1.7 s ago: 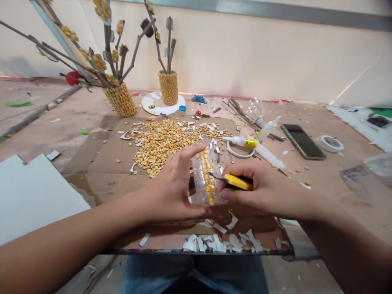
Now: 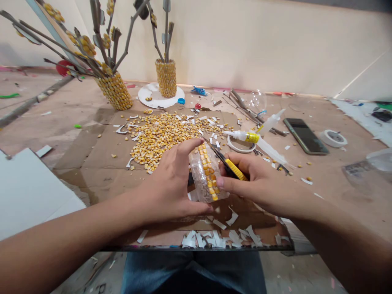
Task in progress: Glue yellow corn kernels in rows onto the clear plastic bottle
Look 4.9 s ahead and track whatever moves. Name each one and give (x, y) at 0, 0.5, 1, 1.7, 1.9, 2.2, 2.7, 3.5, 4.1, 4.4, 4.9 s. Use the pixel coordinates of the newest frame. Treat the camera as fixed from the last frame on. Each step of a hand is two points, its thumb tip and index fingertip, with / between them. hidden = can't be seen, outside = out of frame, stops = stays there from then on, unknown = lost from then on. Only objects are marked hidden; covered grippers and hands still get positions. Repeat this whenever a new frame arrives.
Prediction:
clear plastic bottle section with corn kernel rows: (208, 173) (208, 172) (206, 174) (207, 174) (206, 176) (215, 181) (223, 165) (230, 172) (222, 172) (215, 177) (219, 200)
yellow and black utility knife: (233, 168) (237, 148) (232, 160) (240, 178) (243, 181) (258, 183) stops
left hand: (213, 211)/(207, 140) (207, 212)/(201, 138) (199, 210)/(197, 136) (199, 213)/(199, 135) (198, 206)/(199, 135) (198, 217)/(202, 142) (203, 234)/(220, 144) (208, 244)/(232, 171) (213, 199)/(204, 130) (226, 213)/(208, 139) (218, 225)/(203, 128)
right hand: (211, 187)/(221, 180) (220, 150)/(224, 154) (219, 158)/(230, 165) (219, 161)/(229, 160) (221, 156)/(221, 152) (228, 160)/(212, 130) (232, 147)/(235, 121) (242, 159)/(238, 118) (226, 168)/(242, 117) (211, 184)/(233, 125) (248, 170)/(240, 178)

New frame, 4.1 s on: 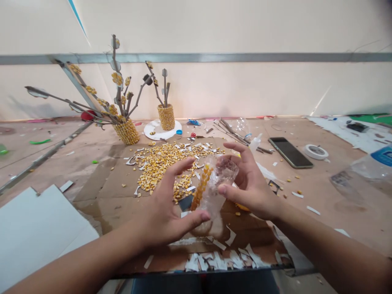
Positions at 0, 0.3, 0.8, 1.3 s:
clear plastic bottle section with corn kernel rows: (212, 192) (208, 197) (210, 215) (209, 204)
left hand: (208, 216)/(195, 162) (220, 228)/(201, 165) (209, 233)/(197, 158) (200, 193)/(202, 175)
right hand: (215, 189)/(224, 148) (205, 203)/(219, 154) (226, 189)/(224, 196) (214, 173)/(224, 182)

